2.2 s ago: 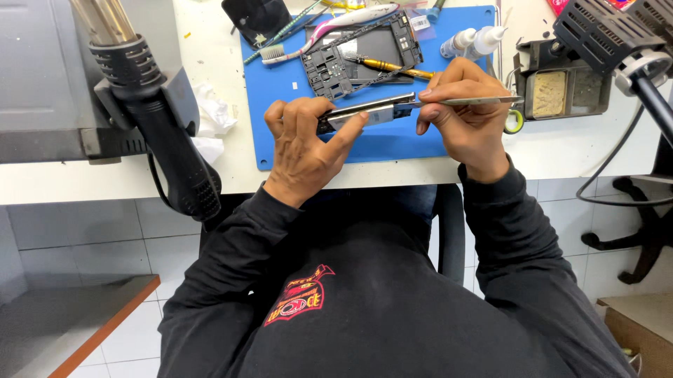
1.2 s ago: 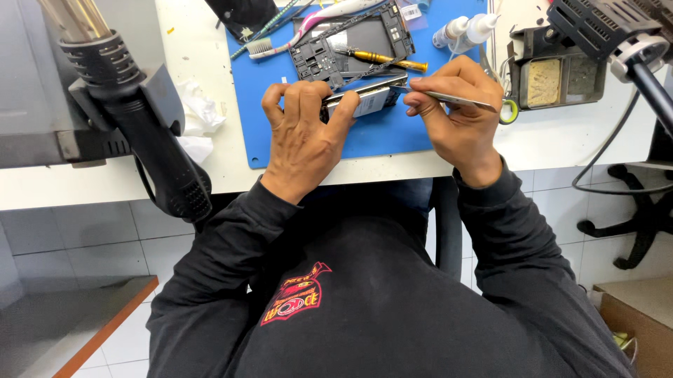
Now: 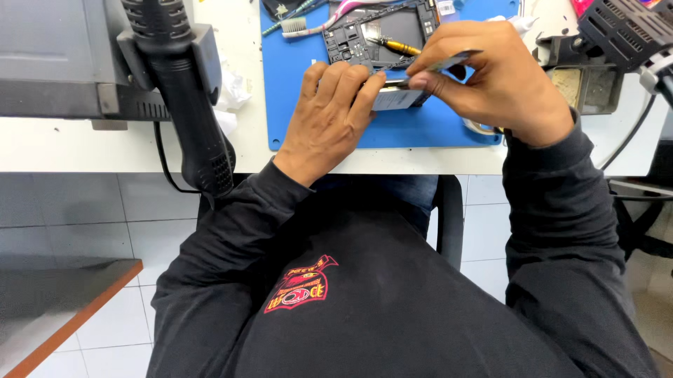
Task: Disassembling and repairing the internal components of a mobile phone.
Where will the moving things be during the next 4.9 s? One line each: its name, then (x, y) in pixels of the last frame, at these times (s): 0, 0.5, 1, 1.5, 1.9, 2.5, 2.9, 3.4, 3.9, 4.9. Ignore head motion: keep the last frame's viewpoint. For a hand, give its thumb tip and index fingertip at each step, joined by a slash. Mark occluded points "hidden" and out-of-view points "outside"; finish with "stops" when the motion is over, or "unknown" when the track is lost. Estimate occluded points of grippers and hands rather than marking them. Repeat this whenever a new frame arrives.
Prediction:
opened phone chassis: (376, 82) (377, 87) (376, 84) (370, 83) (371, 80) (376, 76) (377, 69) (372, 68) (373, 70) (380, 93)
white phone battery: (389, 99) (389, 103) (387, 98) (392, 112) (389, 122) (388, 116) (388, 104) (394, 95) (381, 75) (476, 14)
flat metal pry tool: (440, 66) (432, 60) (445, 61) (435, 73) (440, 63) (500, 41) (463, 97) (457, 107) (439, 99) (508, 60)
long orange flex cable: hidden hidden hidden (383, 88) (387, 88) (389, 85) (386, 73) hidden hidden hidden
left hand: (360, 91)/(380, 75) (366, 97)/(382, 72) (373, 116)/(367, 69) (362, 89)/(358, 108) (357, 104)/(357, 116) (355, 101)/(356, 112) (353, 86)/(357, 95) (357, 93)/(364, 85) (362, 87)/(354, 93) (349, 110)/(347, 70)
right hand: (406, 77)/(412, 77) (403, 69)/(411, 75) (414, 74)/(413, 76) (410, 80)/(407, 78) (419, 65)/(409, 63) (480, 32)/(456, 40) (422, 108)/(416, 88) (409, 93)/(412, 96) (383, 97)/(414, 28) (450, 61)/(499, 2)

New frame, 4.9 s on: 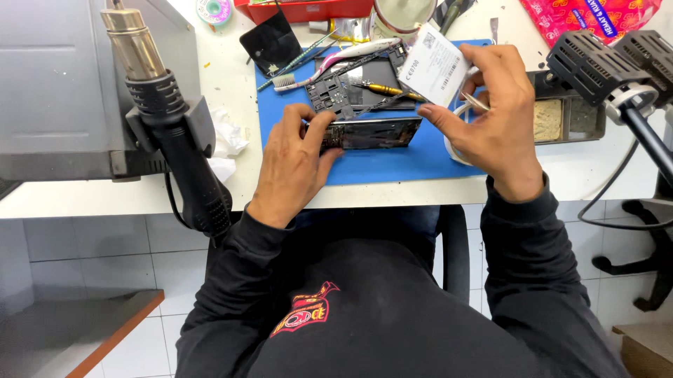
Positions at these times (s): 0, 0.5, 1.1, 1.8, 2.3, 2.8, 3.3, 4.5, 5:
opened phone chassis: (364, 133) (356, 144) (353, 143) (361, 117) (359, 100) (362, 96) (366, 104) (355, 127) (353, 129)
white phone battery: (434, 66) (342, 89) (334, 99) (326, 89) stops
flat metal pry tool: (473, 101) (368, 88) (375, 91) (452, 86) (450, 100) (441, 107) (457, 112) (463, 79) (452, 90)
narrow black circuit board: hidden hidden hidden (413, 109) (407, 78) (412, 73) (410, 82) (394, 107) (393, 109)
long orange flex cable: hidden hidden hidden (372, 123) (372, 108) (372, 106) (373, 115) (363, 131) (362, 134)
left hand: (337, 150)/(330, 116) (330, 149)/(331, 138) (331, 147)/(335, 129) (360, 149)/(316, 80) (361, 136)/(319, 83) (369, 132)/(321, 83) (374, 144)/(332, 87) (367, 155)/(346, 81) (365, 155)/(346, 86)
right hand: (421, 104)/(458, 53) (344, 121)/(377, 87) (350, 117)/(372, 78) (412, 89)/(401, 81) (403, 104)/(414, 64) (395, 96)/(406, 81) (396, 108)/(418, 68) (428, 68)/(420, 65) (420, 72)/(409, 73)

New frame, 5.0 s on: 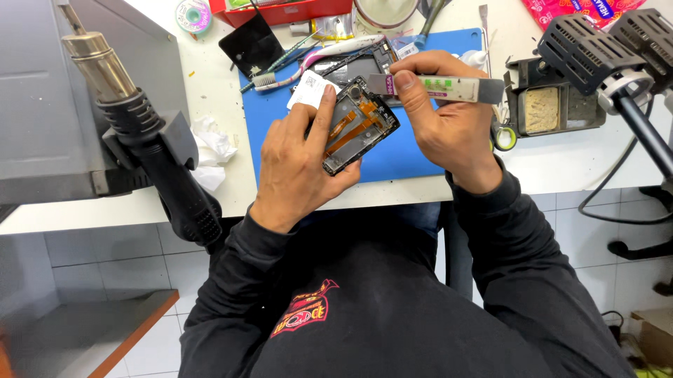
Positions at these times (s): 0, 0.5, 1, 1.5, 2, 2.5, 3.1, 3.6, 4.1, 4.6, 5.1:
flat metal pry tool: (435, 87) (423, 80) (429, 75) (459, 73) (377, 128) (409, 123) (405, 131) (404, 120) (409, 114) (414, 112) (418, 97)
narrow black circuit board: (381, 107) (381, 110) (384, 117) (380, 116) (377, 112) (374, 107) (366, 103) (368, 106) (377, 103) stops
left hand: (356, 155)/(330, 87) (359, 154)/(336, 92) (356, 156)/(337, 95) (353, 157)/(334, 98) (354, 155)/(336, 97) (354, 160)/(326, 95) (349, 151)/(315, 90) (352, 151)/(321, 88) stops
right hand: (400, 71)/(391, 71) (385, 73)/(381, 73) (391, 84)/(383, 81) (433, 67)/(414, 63) (359, 105)/(355, 98) (378, 106)/(360, 96) (388, 118)/(371, 105) (376, 120)/(374, 112) (387, 107)/(380, 93) (387, 107)/(382, 92) (383, 109)/(371, 95)

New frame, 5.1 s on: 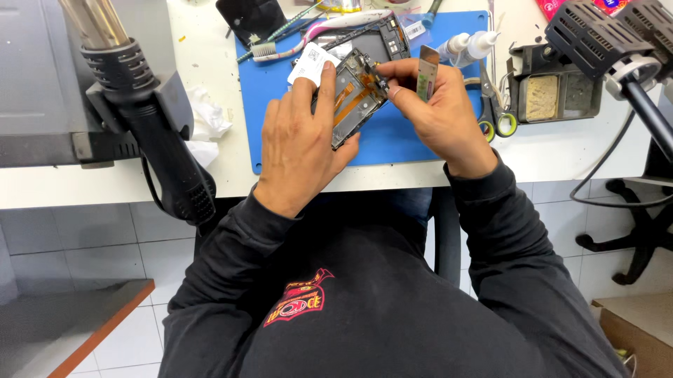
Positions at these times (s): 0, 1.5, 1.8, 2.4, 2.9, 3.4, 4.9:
flat metal pry tool: (427, 76) (409, 161) (408, 160) (415, 150) (434, 87) (436, 85) (407, 74)
narrow black circuit board: (381, 79) (382, 122) (382, 121) (387, 117) (385, 80) (387, 88) (382, 88)
long orange flex cable: (352, 105) (356, 105) (355, 104) (357, 105) (355, 106) (360, 110) (370, 88)
left hand: (356, 133)/(329, 64) (365, 118)/(330, 57) (367, 116)/(331, 55) (366, 124)/(335, 59) (359, 137)/(334, 71) (362, 144)/(343, 97) (366, 99)/(359, 72)
right hand: (389, 86)/(377, 72) (389, 113)/(395, 115) (391, 110)/(395, 113) (394, 107)/(397, 107) (395, 83)/(390, 73) (397, 97)/(390, 88) (392, 89)/(392, 91)

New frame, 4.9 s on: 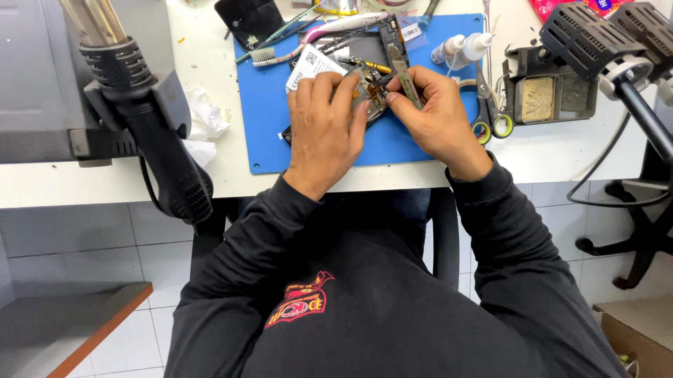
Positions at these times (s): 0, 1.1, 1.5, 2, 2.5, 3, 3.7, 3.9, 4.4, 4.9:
opened phone chassis: (342, 110) (340, 107) (340, 106) (338, 63) (337, 62) (330, 66) stops
flat metal pry tool: (405, 79) (425, 67) (424, 67) (428, 59) (429, 53) (402, 111) (434, 95) (434, 90) (426, 95) (407, 99)
narrow black circuit board: (381, 92) (395, 83) (392, 81) (402, 72) (406, 67) (400, 83) (391, 107) (391, 109) (385, 115) (380, 118)
long orange flex cable: (368, 92) (351, 102) (351, 102) (348, 61) (347, 64) (342, 67) stops
left hand: (365, 103)/(358, 76) (366, 127)/(336, 69) (357, 132)/(332, 73) (349, 94)/(332, 26) (350, 100)/(335, 30) (373, 110)/(378, 108) (387, 106)/(379, 119) (381, 109)/(380, 120) (371, 115)/(382, 118) (291, 94)/(293, 100)
right hand: (390, 93)/(390, 95) (402, 81)/(405, 83) (402, 81)/(403, 82) (404, 74)/(402, 65) (406, 69)/(403, 59) (397, 98)/(394, 98) (401, 105)/(409, 102) (404, 108)/(409, 106) (400, 113)/(407, 116) (403, 105)/(395, 102)

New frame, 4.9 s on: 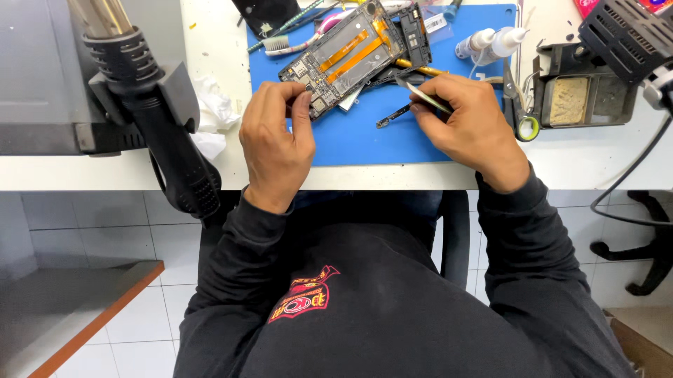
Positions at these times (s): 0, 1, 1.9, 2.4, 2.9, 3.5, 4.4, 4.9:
flat metal pry tool: (425, 97) (340, 79) (349, 82) (351, 87) (351, 90) (383, 67) (406, 51) (417, 39)
long orange flex cable: (354, 60) (366, 46) (361, 51) (352, 51) (361, 52) (355, 74) (372, 68) (406, 39)
left hand: (302, 90)/(304, 95) (326, 105)/(304, 63) (332, 104)/(304, 65) (338, 107)/(307, 65) (335, 107)/(311, 65) (339, 109)/(313, 70) stops
right hand: (420, 103)/(412, 100) (332, 90)/(338, 94) (338, 91)/(333, 89) (368, 82)/(333, 66) (374, 75)/(351, 65) (402, 60)/(380, 46) (432, 55)/(405, 37) (409, 39)/(411, 36)

